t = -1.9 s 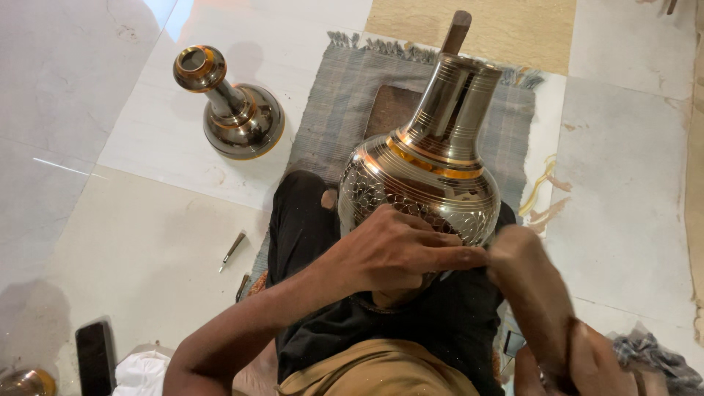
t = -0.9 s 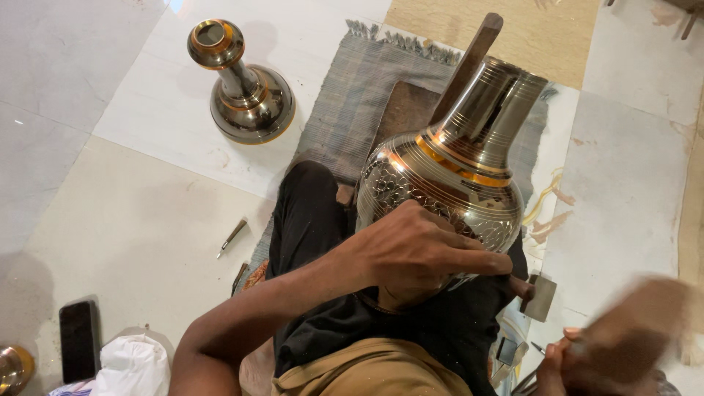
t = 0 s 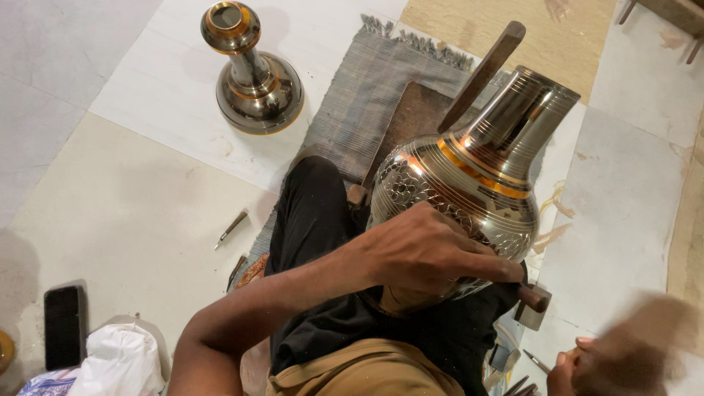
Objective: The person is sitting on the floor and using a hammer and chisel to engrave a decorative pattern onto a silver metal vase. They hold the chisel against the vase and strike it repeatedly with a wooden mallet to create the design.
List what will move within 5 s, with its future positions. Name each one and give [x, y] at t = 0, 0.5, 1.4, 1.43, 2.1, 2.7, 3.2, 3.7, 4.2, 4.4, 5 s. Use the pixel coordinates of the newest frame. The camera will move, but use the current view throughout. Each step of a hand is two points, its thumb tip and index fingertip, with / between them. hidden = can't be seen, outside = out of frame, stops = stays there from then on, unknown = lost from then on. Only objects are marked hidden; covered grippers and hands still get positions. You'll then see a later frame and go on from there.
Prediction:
large engraved silver vase: [462, 189] [465, 187] [493, 195] [494, 195] [489, 197] [487, 197] [492, 203] [488, 206] stops
wooden mallet stick: [636, 350] [586, 322] [546, 351] [517, 321] [576, 358] [545, 356] [535, 362] [509, 328] [520, 337] [520, 339] [542, 352]
small metal engraving chisel: [528, 293] [523, 289] hidden hidden [489, 292] [489, 282] [482, 285] hidden hidden hidden hidden
left hand: [465, 261]/[522, 271] [460, 258]/[518, 265] [441, 259]/[486, 264] [440, 263]/[484, 261] [444, 257]/[486, 268] [463, 262]/[495, 262] [441, 259]/[486, 264] [447, 283]/[479, 269] [450, 261]/[479, 252] [449, 254]/[478, 263] [438, 252]/[476, 257]
right hand: [567, 333]/[603, 325] [583, 342]/[617, 332] [550, 374]/[610, 355] [549, 369]/[602, 350] [567, 375]/[644, 353] [559, 368]/[593, 342] [542, 395]/[588, 355] [566, 383]/[578, 339] [576, 390]/[590, 352] outside/[586, 358] outside/[600, 374]

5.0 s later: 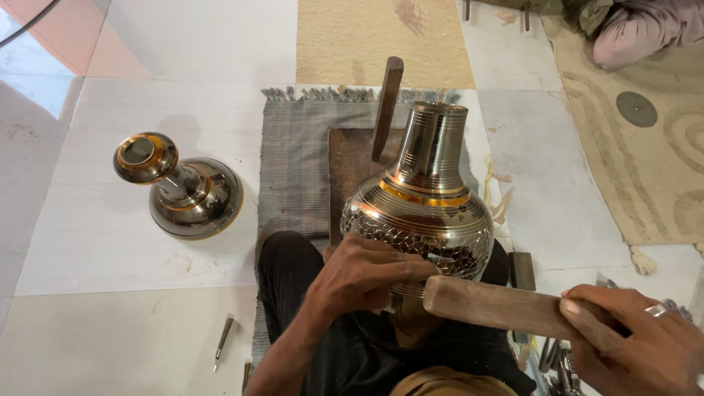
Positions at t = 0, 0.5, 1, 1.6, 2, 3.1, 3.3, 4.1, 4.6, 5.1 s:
large engraved silver vase: [420, 218] [424, 219] [428, 219] [435, 219] [439, 220] [433, 221] [435, 222] [438, 222] stops
wooden mallet stick: [519, 310] [534, 313] [588, 314] [542, 304] [547, 308] [496, 294] [513, 298] [508, 287] [518, 292] [503, 255]
small metal engraving chisel: hidden [435, 287] [434, 282] hidden hidden hidden hidden hidden [397, 273] hidden
left hand: [400, 273]/[431, 267] [398, 271]/[432, 272] [398, 268]/[425, 263] [395, 270]/[425, 267] [399, 264]/[428, 265] [387, 267]/[406, 263] [388, 261]/[403, 257] [388, 256]/[401, 255] [378, 251]/[396, 250] [378, 245]/[398, 240]
right hand: [580, 339]/[565, 307] [597, 333]/[587, 300] [600, 326]/[585, 294] [615, 319]/[593, 289] [610, 323]/[603, 289] [576, 318]/[549, 277] [581, 317]/[554, 270] [593, 320]/[552, 265] [580, 315]/[543, 251] [596, 287]/[536, 235]

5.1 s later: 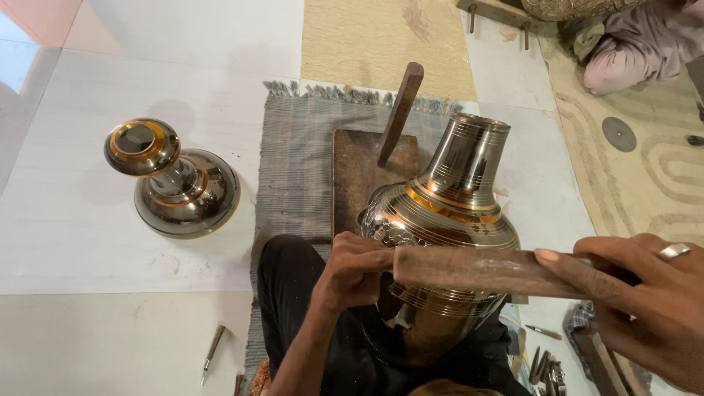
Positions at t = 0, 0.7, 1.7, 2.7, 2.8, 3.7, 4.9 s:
large engraved silver vase: [442, 231] [444, 228] [392, 232] [374, 208] [371, 210] [352, 214] [359, 216]
wooden mallet stick: [512, 272] [521, 279] [499, 272] [496, 260] [490, 249] [487, 260] [489, 279]
small metal engraving chisel: hidden hidden [244, 311] [486, 252] [491, 259] hidden hidden
left hand: [388, 257]/[413, 254] [384, 252]/[405, 257] [266, 311]/[242, 308] [461, 253]/[486, 237] [466, 259]/[490, 242] [439, 284]/[448, 265] [461, 301]/[448, 269]
right hand: [599, 307]/[548, 255] [593, 308]/[556, 253] [480, 313]/[482, 304] [503, 305]/[511, 286] [513, 300]/[519, 273] [560, 295]/[560, 264] [572, 304]/[567, 268]

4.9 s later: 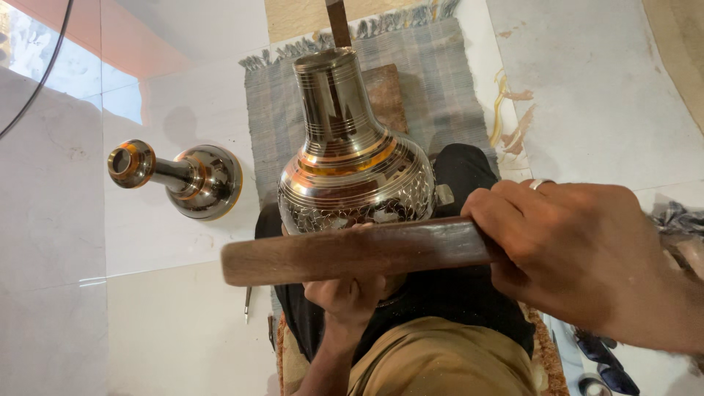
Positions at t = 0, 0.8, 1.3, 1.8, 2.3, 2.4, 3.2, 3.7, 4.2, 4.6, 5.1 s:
large engraved silver vase: [355, 179] [361, 187] [367, 183] [366, 180] [365, 182] [363, 185] [366, 185] [371, 178] [370, 175] [379, 170] [360, 184]
wooden mallet stick: [368, 250] [486, 223] [369, 246] [324, 283] [327, 278] [261, 334] [278, 295] [376, 218] [435, 155] [379, 235] [417, 216]
small metal engraving chisel: hidden [332, 237] hidden hidden hidden [347, 257] [351, 253] [354, 251] [355, 243] [333, 244] [308, 246]
left hand: [384, 267]/[359, 238] [344, 236]/[336, 217] [346, 262]/[330, 244] [377, 268]/[338, 251] [375, 271]/[346, 252] [372, 276]/[347, 245] [355, 266]/[349, 251] [332, 260]/[338, 258] [323, 259]/[335, 244] [341, 266]/[340, 253] [312, 253]/[316, 238]
right hand: [501, 263]/[479, 222] [459, 271]/[470, 262] [479, 275]/[453, 221] [466, 268]/[428, 230] [462, 274]/[443, 239] [432, 302]/[398, 258] [444, 286]/[414, 241] [449, 255]/[454, 236] [464, 245]/[460, 211] [476, 254]/[458, 216] [477, 260]/[478, 234]

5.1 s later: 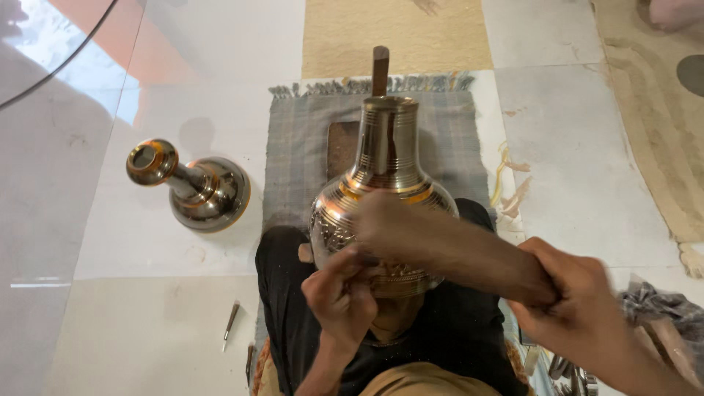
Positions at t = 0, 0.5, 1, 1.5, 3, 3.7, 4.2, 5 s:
large engraved silver vase: [385, 215] [398, 227] [399, 210] [393, 204] [390, 205] [390, 205] [392, 204] [401, 201]
wooden mallet stick: [456, 250] [463, 296] [436, 265] [476, 238] [442, 243] [435, 229] [422, 247] [451, 234]
small metal engraving chisel: [364, 259] [400, 259] hidden hidden hidden hidden hidden hidden
left hand: [365, 266]/[374, 252] [406, 261]/[395, 239] [402, 269]/[394, 250] [397, 270]/[393, 250] [393, 275]/[392, 247] [394, 277]/[395, 246] [392, 280]/[394, 247] [399, 276]/[404, 260]
right hand: [510, 299]/[514, 275] [458, 346]/[469, 334] [524, 287]/[518, 244] [531, 240]/[538, 215] [532, 266]/[528, 230] [540, 258]/[538, 222] [526, 266]/[526, 235] [536, 270]/[533, 237]

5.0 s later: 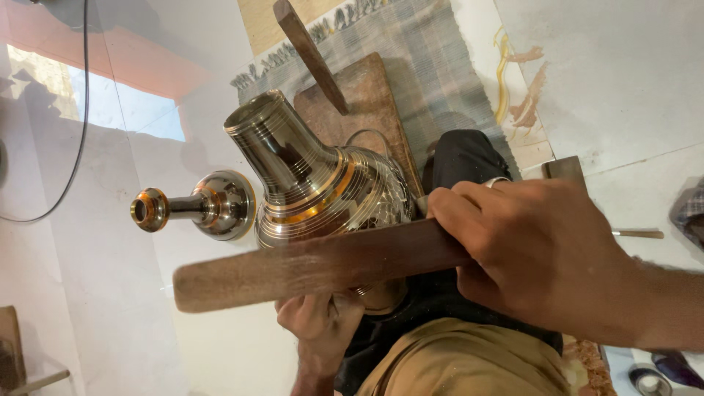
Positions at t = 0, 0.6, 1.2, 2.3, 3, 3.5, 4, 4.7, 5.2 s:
large engraved silver vase: [328, 204] [327, 208] [332, 203] [325, 203] [330, 206] [328, 207] [328, 208] [329, 214] [329, 219]
wooden mallet stick: [336, 262] [282, 298] [307, 239] [317, 269] [338, 266] [364, 252] [416, 218] [420, 229] [505, 241]
small metal engraving chisel: hidden hidden hidden hidden hidden hidden hidden [390, 261] [404, 257]
left hand: [350, 284]/[345, 270] [338, 284]/[340, 261] [338, 280]/[345, 257] [353, 285]/[347, 271] [350, 284]/[353, 268] [359, 286]/[352, 292] [361, 285]/[355, 278] [364, 293]/[369, 256] [363, 288]/[374, 245]
right hand: [462, 265]/[446, 226] [458, 263]/[443, 230] [462, 266]/[453, 235] [465, 266]/[456, 228] [471, 267]/[461, 240] [474, 270]/[462, 229] [488, 275]/[484, 235] [498, 276]/[496, 223] [499, 277]/[500, 228]

